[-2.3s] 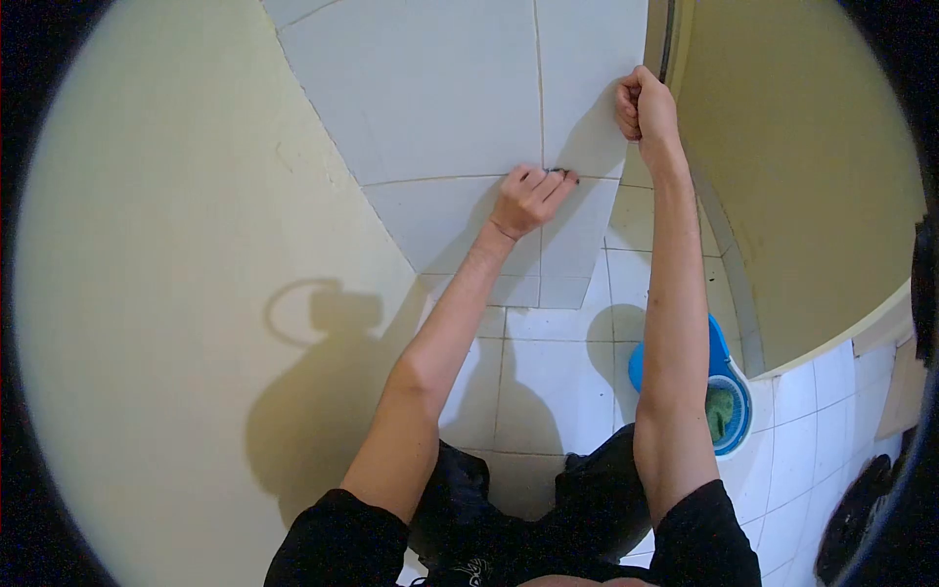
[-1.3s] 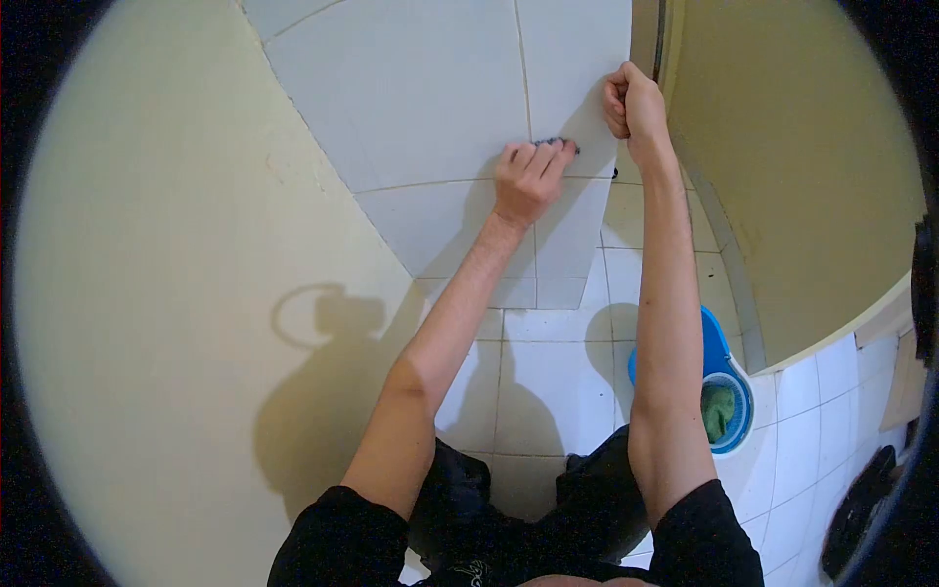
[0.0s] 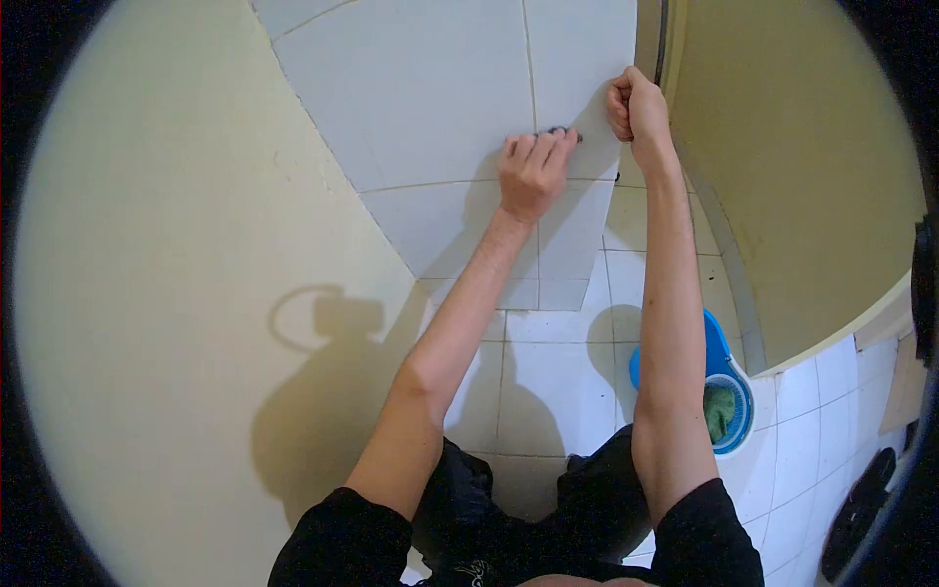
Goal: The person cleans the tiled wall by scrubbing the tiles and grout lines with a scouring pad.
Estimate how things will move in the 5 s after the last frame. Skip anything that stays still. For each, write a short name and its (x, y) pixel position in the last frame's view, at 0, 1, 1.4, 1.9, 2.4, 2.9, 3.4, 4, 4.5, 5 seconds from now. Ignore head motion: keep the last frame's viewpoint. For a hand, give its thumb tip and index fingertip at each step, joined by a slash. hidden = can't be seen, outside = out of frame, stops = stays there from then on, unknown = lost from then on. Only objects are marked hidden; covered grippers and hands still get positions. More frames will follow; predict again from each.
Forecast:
small dark scouring pad: (560, 135) (584, 150) (583, 141) (602, 151) (553, 138) (541, 168) (541, 173) (542, 162) (541, 150) (539, 161)
left hand: (570, 139)/(565, 150) (594, 160)/(592, 160) (593, 158)/(594, 153) (609, 166)/(610, 160) (562, 149)/(564, 140) (548, 171)/(553, 169) (546, 178)/(550, 173) (548, 168)/(553, 163) (548, 151)/(547, 154) (546, 163)/(547, 163)

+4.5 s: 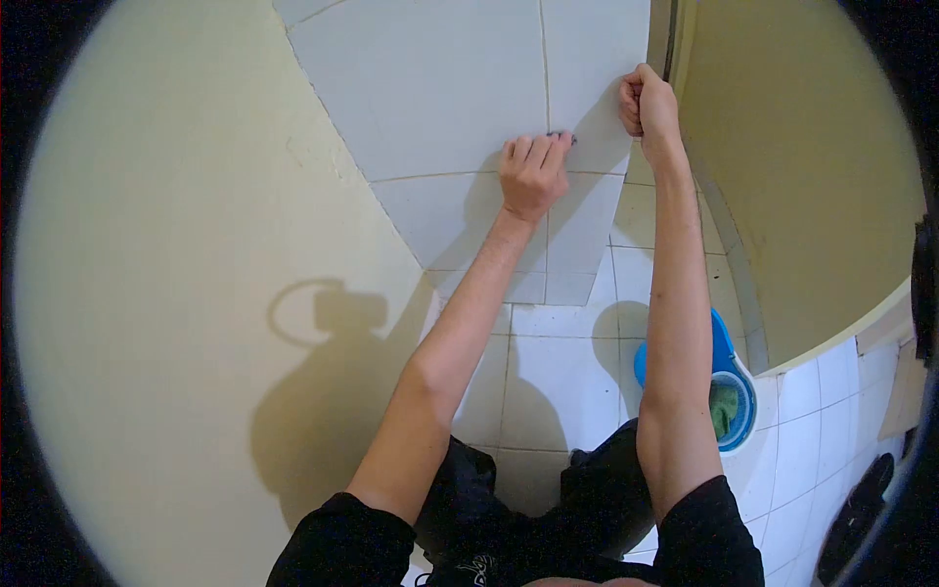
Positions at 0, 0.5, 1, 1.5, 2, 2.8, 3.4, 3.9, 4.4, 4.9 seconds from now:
small dark scouring pad: (556, 138) (554, 149) (560, 160) (561, 170) (565, 144) (566, 130) (563, 63) (572, 54) (578, 34) outside
left hand: (563, 139)/(563, 142) (561, 151)/(562, 151) (562, 165)/(567, 163) (567, 177)/(571, 173) (569, 154)/(575, 147) (572, 131)/(573, 131) (566, 64)/(565, 69) (578, 56)/(578, 60) (587, 37)/(588, 41) (573, 1)/(573, 6)

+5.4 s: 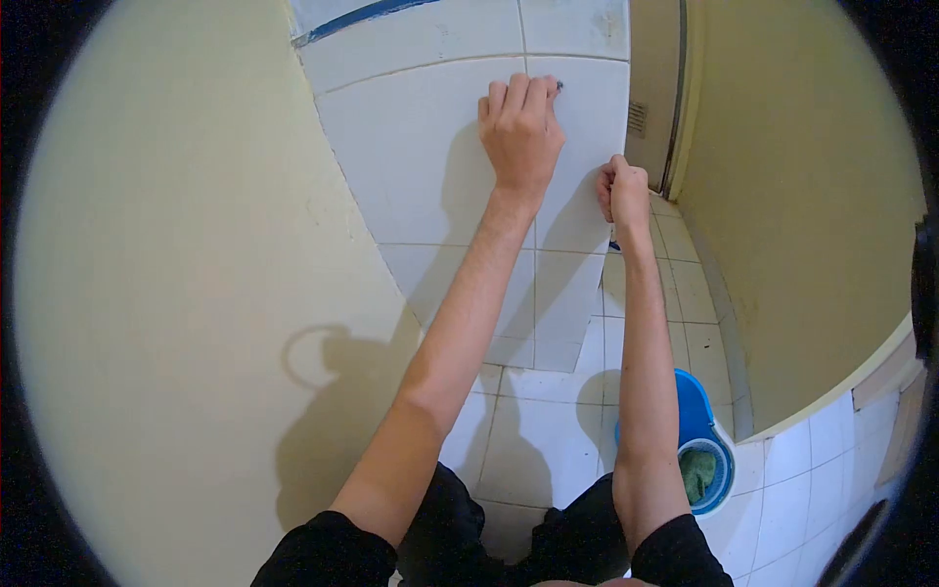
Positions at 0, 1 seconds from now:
small dark scouring pad: (549, 87) (548, 117)
left hand: (551, 92)/(550, 94) (551, 117)/(548, 122)

